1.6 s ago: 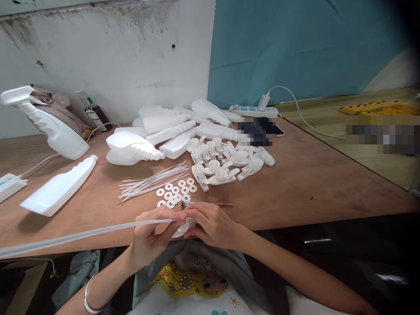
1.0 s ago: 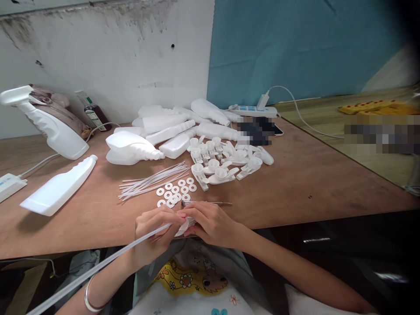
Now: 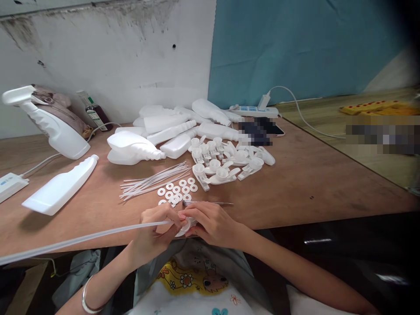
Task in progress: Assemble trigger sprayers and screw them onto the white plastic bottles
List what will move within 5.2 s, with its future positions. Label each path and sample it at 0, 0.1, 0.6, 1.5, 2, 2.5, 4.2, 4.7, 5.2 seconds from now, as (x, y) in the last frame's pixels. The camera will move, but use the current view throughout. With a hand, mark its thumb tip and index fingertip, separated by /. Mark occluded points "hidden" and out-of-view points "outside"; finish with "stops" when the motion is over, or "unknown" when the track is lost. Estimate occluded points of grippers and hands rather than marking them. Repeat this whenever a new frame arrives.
white trigger sprayer head: (184, 227) (184, 225) (209, 206) (253, 181) (235, 186) (225, 214) (239, 193) (235, 196) (235, 195)
thin white dip tube: (89, 235) (94, 204) (122, 240) (176, 172) (193, 191) hidden hidden hidden hidden
white plastic bottle: (59, 189) (59, 189) (59, 189) (79, 197) (122, 208) (151, 227) (160, 214) (153, 198) (155, 199)
left hand: (181, 223)/(179, 226) (180, 221)/(178, 224) (168, 227)/(164, 198) (83, 216)/(48, 192) (115, 223)/(93, 197) (140, 247)/(138, 202) unknown
right hand: (186, 228)/(182, 218) (186, 231)/(182, 216) (205, 213)/(203, 202) (236, 181)/(246, 170) (222, 189)/(228, 179) (218, 224)/(216, 207) (224, 201)/(228, 190) (218, 201)/(225, 190) (222, 195)/(224, 187)

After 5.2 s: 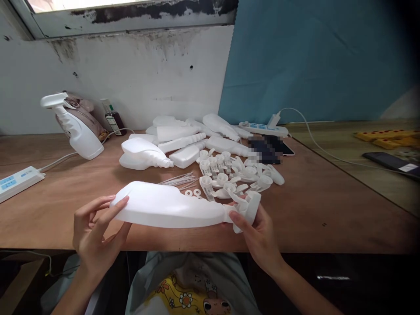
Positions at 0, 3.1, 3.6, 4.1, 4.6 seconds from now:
white trigger sprayer head: (244, 212) (62, 107) (71, 103) (75, 103) (75, 103)
white plastic bottle: (165, 207) (88, 145) (95, 140) (100, 142) (100, 142)
left hand: (129, 214)/(124, 202) (102, 145)/(89, 145) (111, 151)/(102, 159) unknown
right hand: (231, 211)/(233, 202) (196, 251)/(191, 256) (194, 254)/(189, 256) (213, 215)/(206, 208) (216, 206)/(208, 200)

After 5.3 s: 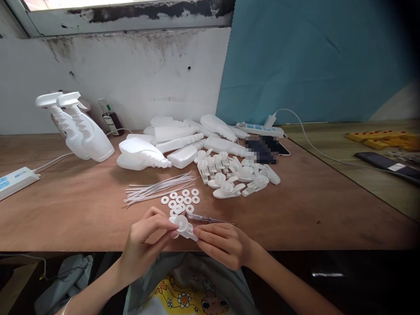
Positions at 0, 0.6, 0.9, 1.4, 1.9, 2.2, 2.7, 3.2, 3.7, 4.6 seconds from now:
white trigger sprayer head: (184, 227) (183, 229) (187, 235) (191, 236) (189, 235) (189, 231) (189, 236) stops
white ring washer: (180, 221) (181, 227) (187, 235) (188, 237) (187, 235) (188, 230) (189, 234) (187, 232) (187, 231) hidden
thin white dip tube: hidden hidden hidden hidden hidden hidden hidden (166, 194) (165, 195) (129, 179)
left hand: (171, 232)/(175, 231) (181, 237)/(185, 219) (187, 245)/(187, 237) (190, 247)/(190, 245) (190, 244)/(190, 240) (189, 241)/(190, 232) (192, 245)/(191, 232) (146, 201)/(147, 201) (142, 202)/(146, 200) (174, 214)/(174, 212)
right hand: (206, 248)/(198, 245) (207, 246)/(200, 245) (197, 245)/(195, 237) (196, 252)/(190, 240) (194, 247)/(187, 234) (192, 245)/(187, 230) (194, 246)/(189, 234) (194, 243)/(191, 233) (193, 242)/(191, 232) (194, 240)/(189, 229)

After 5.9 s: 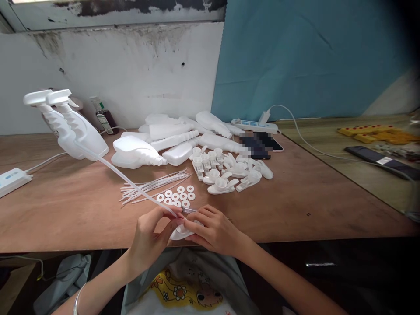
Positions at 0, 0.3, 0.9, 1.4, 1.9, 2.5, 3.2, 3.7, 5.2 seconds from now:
white trigger sprayer head: (183, 230) (183, 229) (187, 231) (188, 231) (186, 228) (205, 259) (203, 249) (200, 245) (214, 228)
thin white dip tube: (125, 178) (124, 178) (143, 199) (132, 246) (150, 171) (171, 185) (170, 181) (171, 179) (179, 175)
white plastic bottle: (138, 149) (138, 149) (138, 149) (138, 149) (138, 149) (138, 149) (138, 149) (138, 149) (122, 148)
left hand: (178, 219)/(179, 217) (177, 219)/(179, 216) (180, 222)/(184, 222) (179, 228)/(186, 229) (182, 209)/(178, 202) (199, 222)/(193, 220) (196, 215)/(191, 212) (194, 210)/(192, 208) (145, 154)/(149, 141)
right hand: (188, 235)/(184, 225) (188, 235)/(184, 225) (190, 232)/(185, 222) (191, 230)/(185, 222) (193, 233)/(191, 215) (226, 284)/(214, 263) (215, 263)/(206, 250) (213, 259)/(204, 245) (230, 232)/(224, 231)

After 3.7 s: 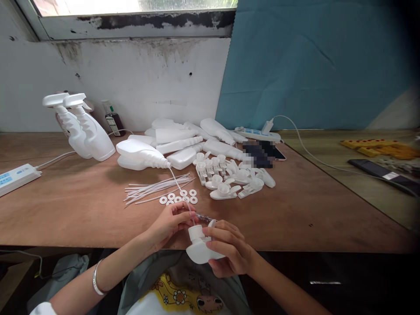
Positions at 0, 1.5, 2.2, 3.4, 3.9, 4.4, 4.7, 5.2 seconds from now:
white trigger sprayer head: (203, 247) (215, 231) (211, 230) (207, 236) (214, 242) (215, 243) (215, 238) (214, 237)
thin white dip tube: (176, 181) (184, 178) (182, 182) hidden hidden hidden hidden hidden
white plastic bottle: (142, 151) (131, 150) (128, 148) (157, 189) (144, 202) (145, 198) (145, 200) (146, 196)
left hand: (198, 213)/(195, 212) (151, 157)/(156, 144) (152, 157)/(157, 146) (183, 217)/(196, 208) (192, 225)/(202, 214) (196, 235)/(201, 214) (187, 225)/(200, 216) (186, 221)/(200, 213)
right hand: (215, 261)/(207, 247) (232, 236)/(226, 234) (228, 235)/(221, 233) (199, 235)/(202, 229) (208, 219)/(210, 223) (204, 222)/(207, 224) (198, 236)/(209, 226) (199, 232)/(206, 223)

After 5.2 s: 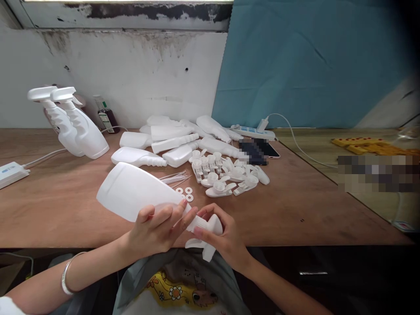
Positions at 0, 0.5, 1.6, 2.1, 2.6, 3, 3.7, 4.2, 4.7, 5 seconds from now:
white trigger sprayer head: (207, 236) (207, 238) (194, 230) (80, 136) (44, 107) (77, 99) (78, 95) stops
white plastic bottle: (138, 195) (137, 196) (123, 199) (93, 167) (81, 154) (99, 138) stops
white trigger sprayer head: (220, 189) (220, 189) (220, 189) (220, 189) (220, 189) (220, 189) (220, 188) (209, 196) (195, 222) (187, 228)
left hand: (181, 219)/(194, 211) (182, 222)/(191, 209) (177, 209)/(193, 196) unknown
right hand: (193, 230)/(200, 220) (193, 223)/(198, 230) (196, 223)/(193, 240) (195, 222)/(193, 240) (190, 225)/(191, 241) (191, 223)/(190, 239) (213, 198)/(215, 185) (211, 201)/(208, 198) (197, 229)/(192, 221) (187, 236)/(182, 218)

